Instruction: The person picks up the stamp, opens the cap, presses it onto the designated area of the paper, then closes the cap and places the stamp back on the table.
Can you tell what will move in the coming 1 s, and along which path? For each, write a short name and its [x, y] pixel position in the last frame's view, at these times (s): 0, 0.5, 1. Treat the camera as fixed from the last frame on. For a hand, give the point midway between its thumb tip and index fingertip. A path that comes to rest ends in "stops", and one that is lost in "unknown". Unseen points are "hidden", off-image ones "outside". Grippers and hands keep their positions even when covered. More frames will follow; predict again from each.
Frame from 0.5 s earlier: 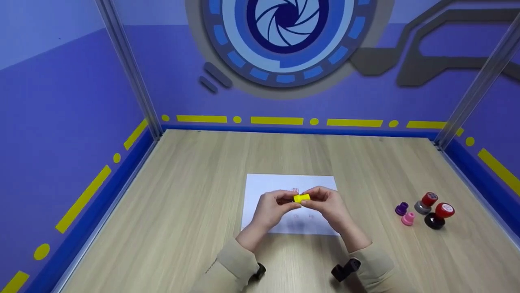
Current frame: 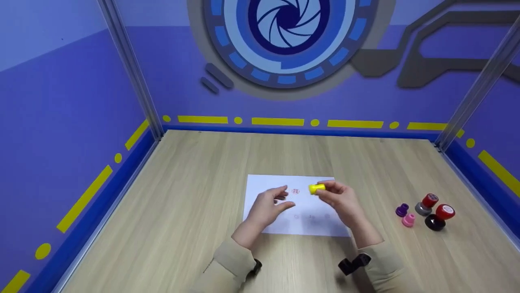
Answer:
small yellow stamp: [317, 189] [346, 176] [391, 182]
left hand: [294, 198] [275, 213] [274, 215]
right hand: [319, 191] [350, 177] [389, 181]

